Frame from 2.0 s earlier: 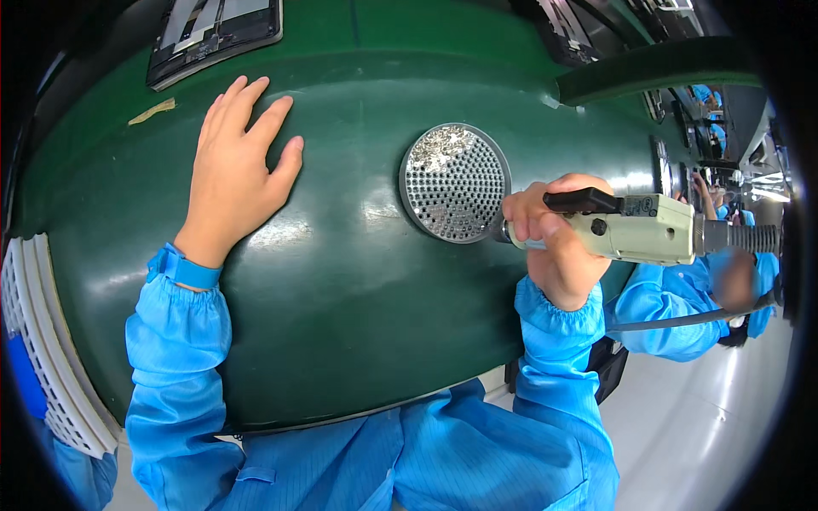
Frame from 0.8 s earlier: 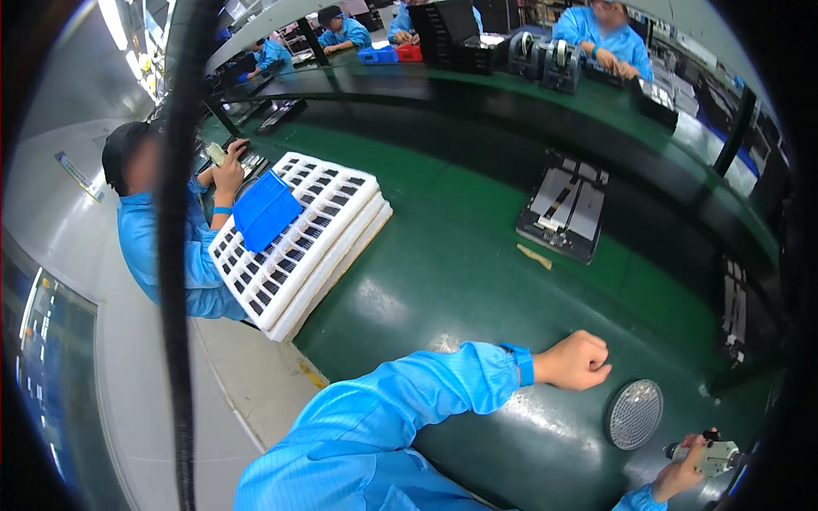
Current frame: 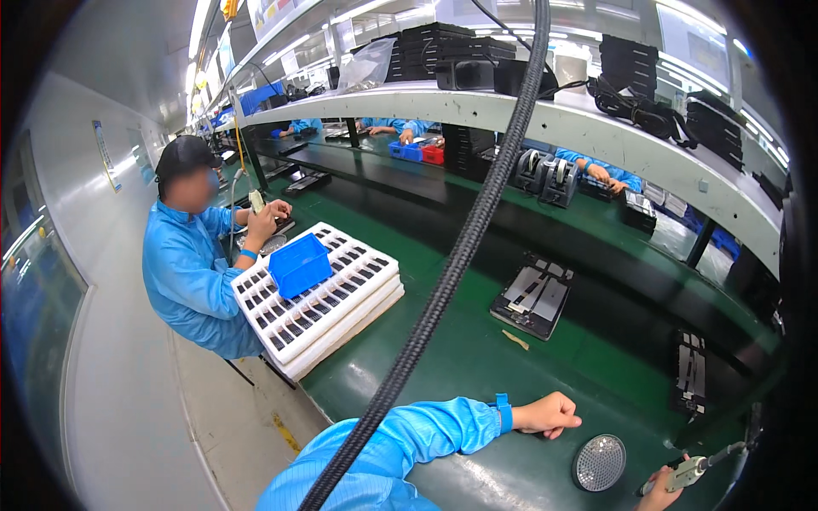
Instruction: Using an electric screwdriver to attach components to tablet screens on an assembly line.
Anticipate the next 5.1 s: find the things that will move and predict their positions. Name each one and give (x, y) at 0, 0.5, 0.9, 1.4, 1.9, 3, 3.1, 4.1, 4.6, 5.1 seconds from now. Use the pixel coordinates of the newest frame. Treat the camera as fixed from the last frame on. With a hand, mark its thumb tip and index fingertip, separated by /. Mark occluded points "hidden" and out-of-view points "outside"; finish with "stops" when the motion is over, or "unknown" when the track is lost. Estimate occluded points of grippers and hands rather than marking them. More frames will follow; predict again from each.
pale green electric screwdriver: (684, 474) (683, 468) (682, 470) (679, 485) (670, 489) (681, 482) (682, 480) (681, 486) (680, 486) (691, 483)
black-framed silver tablet screen: (690, 370) (690, 370) (690, 370) (690, 370) (690, 370) (586, 417) (585, 417) (582, 411) stops
left hand: (580, 418)/(560, 424) (578, 434)/(556, 438) (578, 434)/(556, 440) (567, 447)/(552, 442) (637, 403)/(650, 381) (503, 437)/(542, 433) (501, 440)/(542, 436) (536, 470)/(554, 463) (533, 472)/(545, 467) (536, 475)/(556, 470)
right hand: (666, 467)/(669, 467) (663, 465)/(671, 460) (662, 466)/(665, 465) (660, 477)/(676, 466) (652, 480)/(671, 469) (657, 472)/(672, 462) (659, 471)/(673, 462) (657, 476)/(672, 466) (658, 476)/(671, 467) (675, 475)/(688, 459)

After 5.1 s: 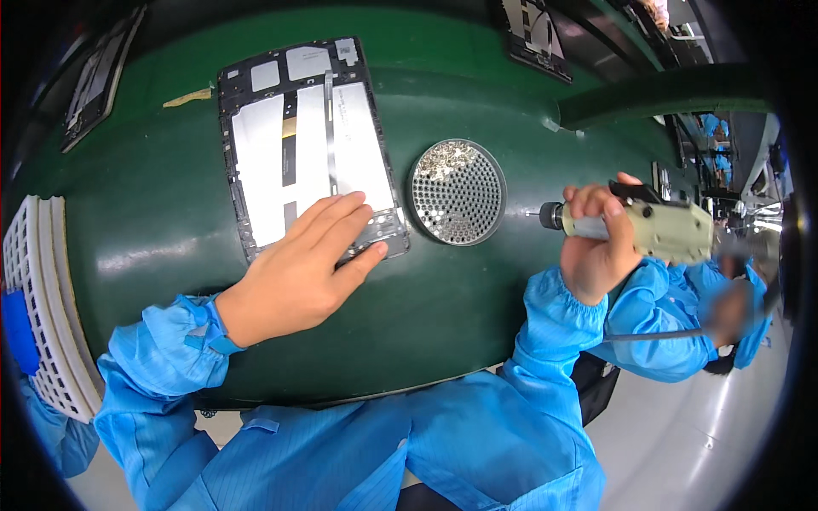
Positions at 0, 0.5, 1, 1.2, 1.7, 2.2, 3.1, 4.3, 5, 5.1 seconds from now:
pale green electric screwdriver: (652, 227) (521, 256) (479, 237) (477, 243) (488, 251) (610, 245) (522, 206) (417, 271) (548, 286) (585, 275)
black-framed silver tablet screen: (309, 151) (297, 154) (298, 159) (298, 161) (295, 159) (293, 150) (297, 148) (281, 159) (277, 155) (273, 157)
left hand: (352, 267)/(375, 245) (367, 269)/(378, 242) (368, 270)/(378, 245) (369, 269)/(374, 246) (375, 267)/(371, 240) (347, 277)/(370, 248) (355, 273)/(375, 248) (336, 297)/(337, 277) (344, 287)/(348, 267) (347, 282)/(350, 264)
right hand: (614, 204)/(622, 170) (482, 276)/(505, 202) (465, 260)/(476, 189) (462, 264)/(473, 192) (455, 259)/(492, 204) (573, 237)/(597, 183) (484, 223)/(494, 151) (380, 290)/(409, 225) (503, 287)/(526, 209) (555, 270)/(578, 200)

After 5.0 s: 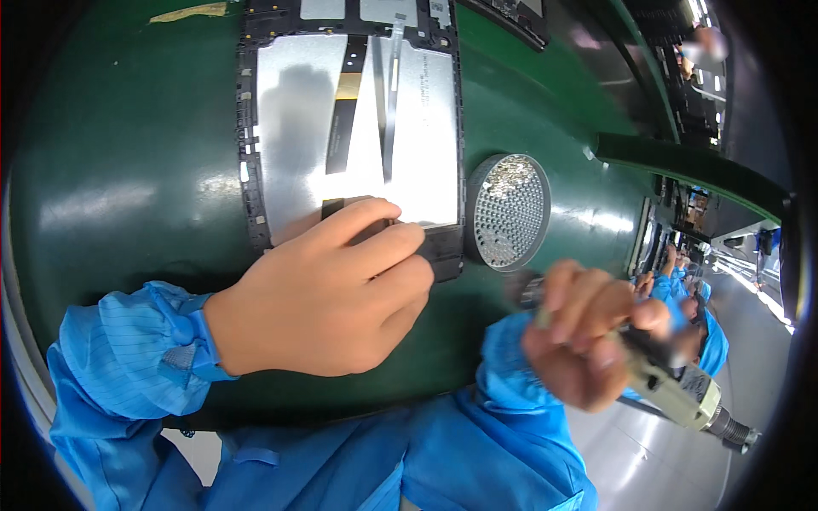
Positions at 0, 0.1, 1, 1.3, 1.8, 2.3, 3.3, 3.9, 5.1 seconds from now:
pale green electric screwdriver: (652, 373) (655, 353) (641, 307) (646, 304) (645, 300) (634, 304) (629, 284) (628, 285) (627, 315)
black-framed silver tablet screen: (355, 134) (347, 135) (403, 137) (456, 150) (466, 180) (404, 205) hidden hidden hidden
black-framed silver tablet screen: (511, 18) (511, 18) (511, 18) (511, 18) (511, 18) (511, 18) outside (432, 86) hidden
left hand: (389, 309)/(399, 288) (391, 302)/(401, 283) (382, 296)/(401, 285) (377, 300)/(403, 280) (307, 303)/(337, 255) (336, 329)/(347, 283) outside (338, 189)/(401, 127) unknown
right hand: (606, 359)/(652, 308) (627, 339)/(668, 295) (614, 287)/(637, 253) (617, 282)/(639, 252) (617, 273)/(636, 252) (604, 272)/(626, 257) (604, 256)/(621, 246) (611, 259)/(626, 252) (594, 274)/(610, 267)

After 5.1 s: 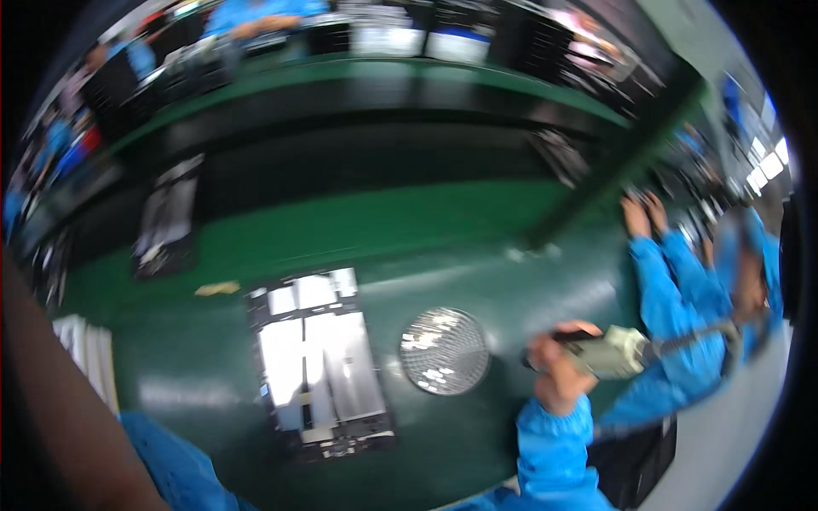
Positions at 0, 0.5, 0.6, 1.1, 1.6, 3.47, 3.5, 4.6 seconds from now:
pale green electric screwdriver: (607, 353) (597, 317) (604, 314) (608, 317) (607, 319) (516, 351) (526, 354) (485, 407)
black-framed silver tablet screen: (320, 364) (320, 364) (320, 364) (336, 348) (328, 343) (325, 324) stops
left hand: (274, 358)/(192, 167) (289, 423)/(251, 342) (294, 434)/(257, 358) (389, 434)/(395, 423) (386, 434)/(386, 422) (393, 420)/(407, 404) stops
right hand: (548, 345)/(568, 327) (555, 318)/(564, 287) (561, 316)/(567, 286) (558, 314)/(572, 290) (559, 317)/(571, 291) (483, 365)/(501, 319) (490, 365)/(512, 319) (438, 414)/(451, 378)

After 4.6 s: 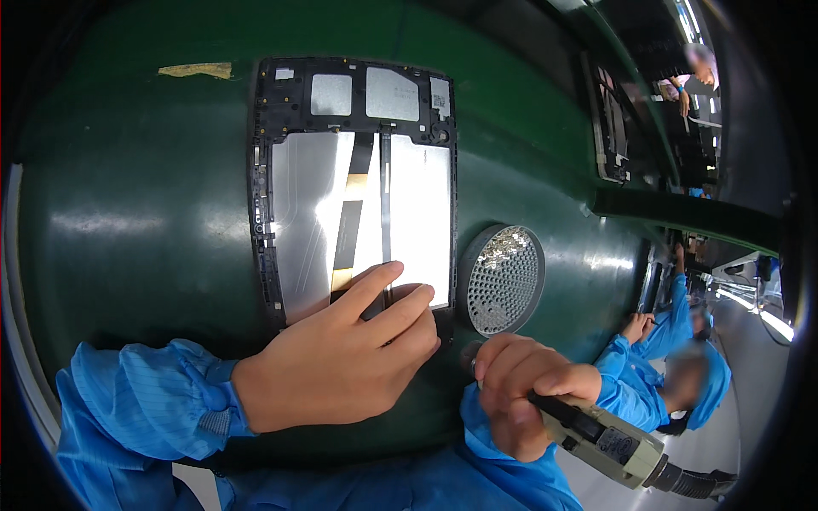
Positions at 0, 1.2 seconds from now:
pale green electric screwdriver: (594, 434) (625, 369)
left hand: (403, 360)/(422, 341) (401, 358)/(403, 347)
right hand: (516, 411)/(555, 378) (563, 343)/(602, 306)

